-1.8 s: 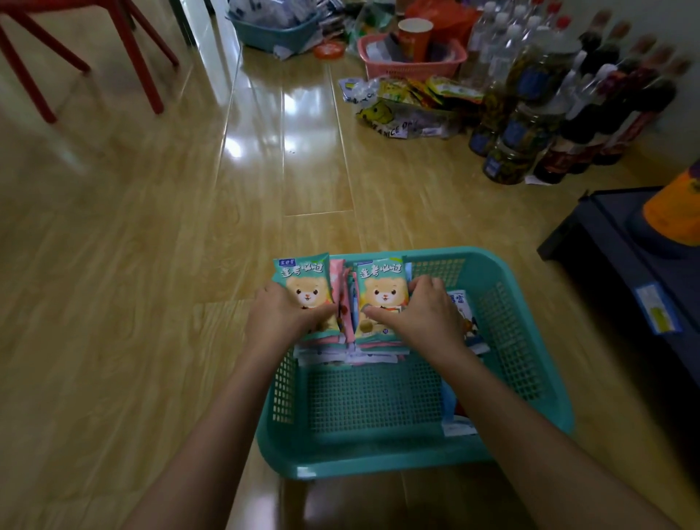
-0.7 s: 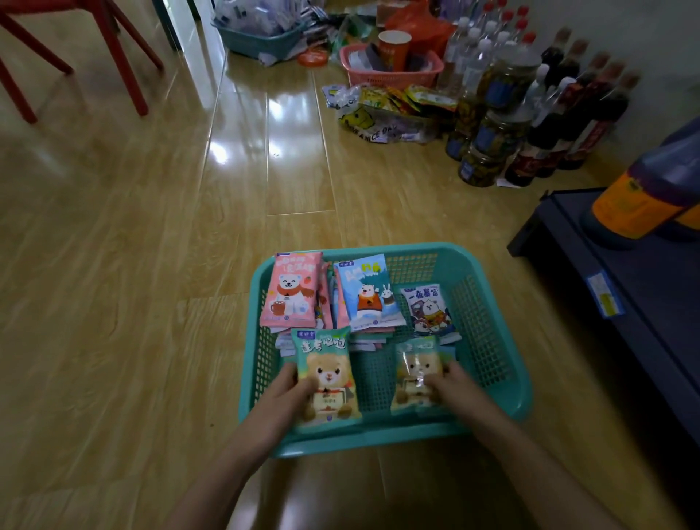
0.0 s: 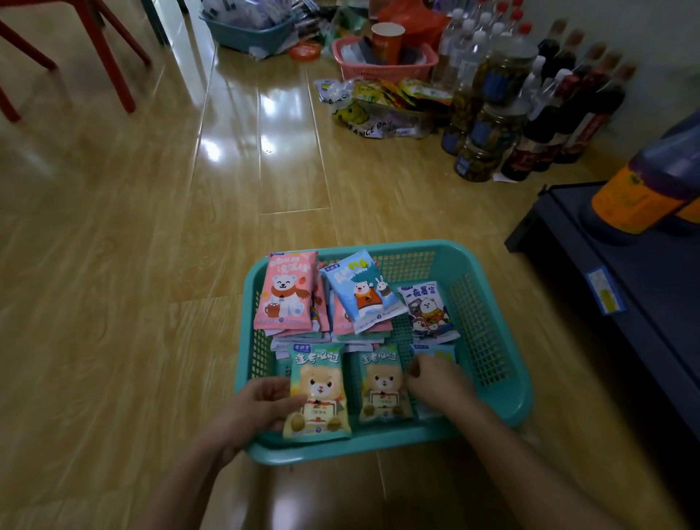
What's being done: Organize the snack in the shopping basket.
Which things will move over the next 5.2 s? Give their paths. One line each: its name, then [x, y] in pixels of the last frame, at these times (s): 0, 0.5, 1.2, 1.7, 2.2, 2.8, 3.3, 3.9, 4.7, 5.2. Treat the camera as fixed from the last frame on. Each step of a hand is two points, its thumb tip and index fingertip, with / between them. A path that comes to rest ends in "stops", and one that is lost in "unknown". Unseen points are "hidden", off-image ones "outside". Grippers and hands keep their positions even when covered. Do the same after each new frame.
green bear snack packet: [317, 391] [394, 380] stops
pink bear snack packet: [287, 291] [287, 291] [294, 291] [288, 306] [313, 394] stops
blue bear snack packet: [364, 291] [364, 291] [358, 290] [388, 283] [450, 362] [442, 372] [438, 380] stops
purple bear snack packet: hidden hidden hidden hidden [296, 296] [296, 296] [299, 296] [295, 297] [255, 316] [360, 291]
pink bear snack packet: [341, 317] [341, 317] [341, 317] [341, 317] [341, 317] [341, 317] [345, 294] [348, 298] [308, 397] [310, 397]
left hand: [308, 402]/[316, 399] [388, 385]/[383, 387] [308, 292]/[278, 295] [290, 300]/[280, 305] [308, 386]/[297, 379] [306, 394]/[293, 378] [307, 297]/[271, 288] [304, 302]/[298, 298] [246, 320]/[259, 312] [354, 296]/[356, 297]
right hand: [406, 370]/[411, 373] [417, 286]/[414, 290] [349, 300]/[378, 298] [387, 283]/[388, 294] [446, 357]/[458, 374] [438, 373]/[469, 363] [344, 291]/[376, 275] [345, 296]/[371, 290] [304, 392]/[325, 403] [426, 331]/[420, 331]

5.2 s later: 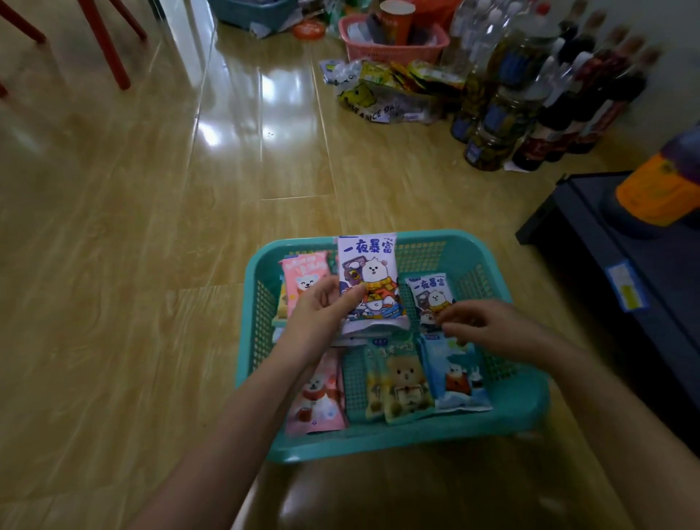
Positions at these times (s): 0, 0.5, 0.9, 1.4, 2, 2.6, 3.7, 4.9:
purple bear snack packet: [371, 282] [441, 295] stops
pink bear snack packet: [305, 278] [305, 278] [305, 278] [315, 286] [304, 285] [279, 365] [302, 374] [302, 374]
pink bear snack packet: [382, 285] [382, 285] [382, 285] [402, 297] [395, 295] [326, 385] [336, 397] hidden
green bear snack packet: hidden hidden hidden hidden hidden [300, 290] [308, 289] [320, 307]
green bear snack packet: hidden hidden hidden hidden hidden [393, 301] [393, 296] [414, 350]
left hand: [365, 287]/[367, 288] [438, 296]/[432, 301] [431, 305]/[435, 298] [318, 297]/[285, 291] [309, 284]/[295, 298] [279, 369]/[283, 374] [320, 299]/[289, 291] [310, 313]/[317, 317]
right hand: [439, 325]/[433, 326] [509, 298]/[495, 297] [468, 295]/[454, 295] [402, 294]/[411, 305] [401, 280]/[405, 283] [322, 374]/[345, 386] [385, 298]/[406, 295] [417, 347]/[416, 340]

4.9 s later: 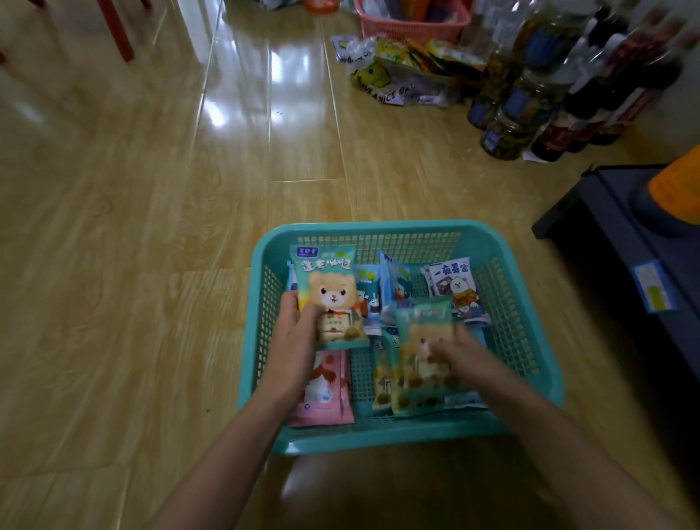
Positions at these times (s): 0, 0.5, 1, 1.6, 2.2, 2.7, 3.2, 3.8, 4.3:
green bear snack packet: [330, 296] [406, 358] [418, 371] stops
green bear snack packet: [427, 344] [412, 408] hidden hidden hidden hidden hidden hidden hidden
purple bear snack packet: hidden [317, 287] [317, 287] [322, 280] [308, 283] [389, 306] [466, 289] stops
blue bear snack packet: [395, 286] [395, 286] [397, 287] [397, 286] [481, 330] [470, 361] stops
left hand: [320, 303]/[327, 307] [399, 368]/[393, 364] [371, 313]/[358, 318] [328, 296]/[298, 278] [300, 284]/[298, 283] [380, 304]/[367, 318] [465, 289]/[446, 285] [305, 288]/[294, 282] [314, 302]/[292, 273]
right hand: [429, 341]/[427, 333] [430, 350]/[437, 348] [397, 287]/[411, 292] [380, 291]/[408, 293] [475, 329]/[477, 322] [475, 352]/[500, 332] [525, 284]/[529, 281] [388, 282]/[394, 286] [339, 305]/[384, 270]

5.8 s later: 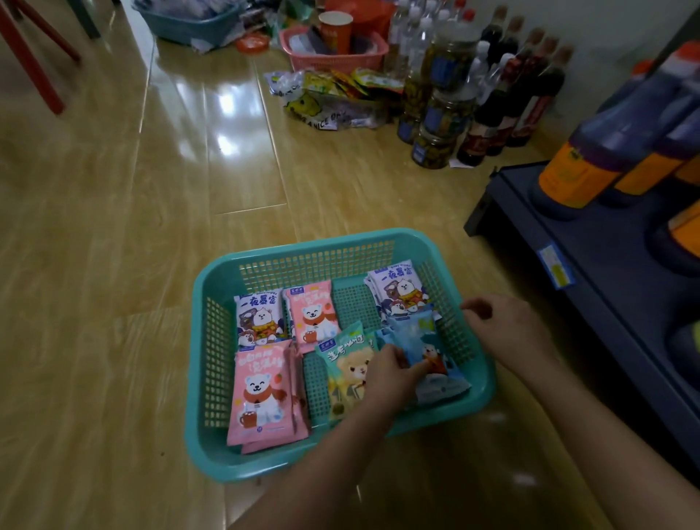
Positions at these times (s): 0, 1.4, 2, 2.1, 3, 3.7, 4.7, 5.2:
purple bear snack packet: [260, 318] [260, 308] [182, 289] [177, 304] [375, 277] [400, 277] [364, 283] [364, 283]
pink bear snack packet: [314, 315] [307, 313] [272, 359] [266, 376] [249, 385] stops
green bear snack packet: hidden hidden [260, 317] [260, 317] [260, 317] [260, 317] [277, 320] [281, 287]
purple bear snack packet: hidden hidden [305, 305] [305, 305] [305, 305] [305, 305] [317, 318] [387, 270]
left hand: [428, 357]/[409, 363] [273, 327]/[253, 315] [208, 294]/[196, 275] [193, 303]/[190, 285] [371, 281]/[365, 287] [405, 284]/[390, 288] [276, 320]/[254, 311] [278, 269]/[270, 260]
right hand: [462, 305]/[459, 301] [300, 323]/[325, 319] [270, 368]/[283, 350] [258, 383]/[274, 367] [428, 295]/[436, 297] [420, 286]/[425, 288] [293, 325]/[325, 302] [366, 252]/[374, 254]

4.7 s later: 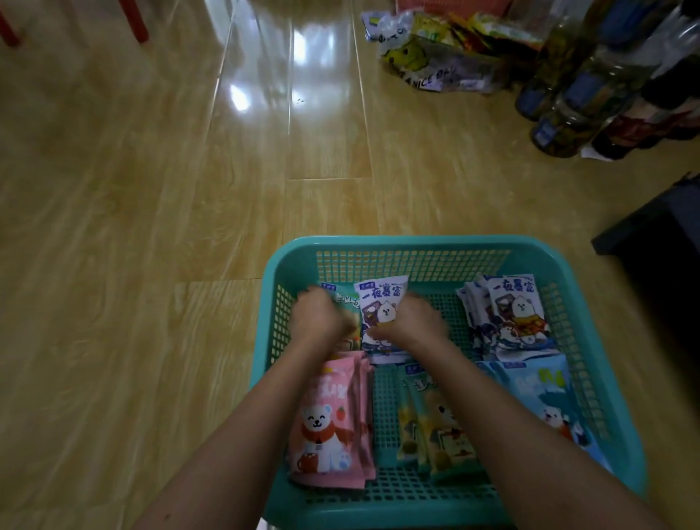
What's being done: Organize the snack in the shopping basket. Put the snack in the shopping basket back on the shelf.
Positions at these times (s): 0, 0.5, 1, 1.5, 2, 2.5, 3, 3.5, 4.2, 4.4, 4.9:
green bear snack packet: [343, 315] [366, 293] [421, 399] hidden hidden hidden hidden hidden hidden hidden hidden
purple bear snack packet: [383, 315] [493, 288] [514, 314] hidden hidden hidden hidden hidden hidden hidden hidden
left hand: [348, 320]/[322, 304] [373, 274]/[364, 261] [408, 376]/[415, 367] [463, 382]/[428, 376] [285, 350]/[296, 341] unknown
right hand: [365, 329]/[403, 306] [492, 272]/[497, 272] [527, 300]/[559, 285] [576, 347]/[600, 325] [590, 387]/[577, 368] unknown

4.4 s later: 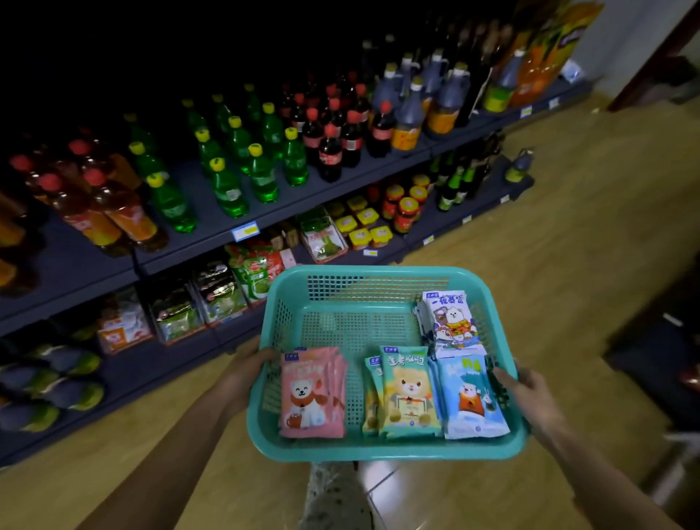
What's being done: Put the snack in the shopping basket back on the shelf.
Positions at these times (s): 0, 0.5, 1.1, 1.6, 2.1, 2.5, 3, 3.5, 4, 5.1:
teal plastic basket: [385, 363] [454, 251] [443, 239] [414, 284] [410, 295] stops
pink bear snack packet: hidden hidden hidden hidden hidden hidden hidden [397, 317] [394, 322] [396, 129]
pink bear snack packet: [307, 392] [307, 392] [307, 392] [307, 392] [307, 392] [307, 392] [392, 318] [412, 300] [430, 288] [448, 90]
left hand: [279, 355]/[290, 340] [373, 254]/[374, 243] [393, 255]/[393, 251] [380, 295]/[379, 293] [378, 311]/[378, 306] [377, 313]/[372, 310] [388, 320]/[383, 311] [396, 313]/[391, 317] [403, 316]/[387, 326] [417, 113]/[386, 124]
right hand: [494, 371]/[489, 368] [540, 249]/[534, 252] [490, 222]/[485, 220] [448, 270]/[446, 267] [443, 282]/[440, 279] [430, 278]/[429, 272] [388, 324]/[394, 309] [408, 306]/[406, 299] [426, 291]/[423, 287] [441, 90]/[430, 83]

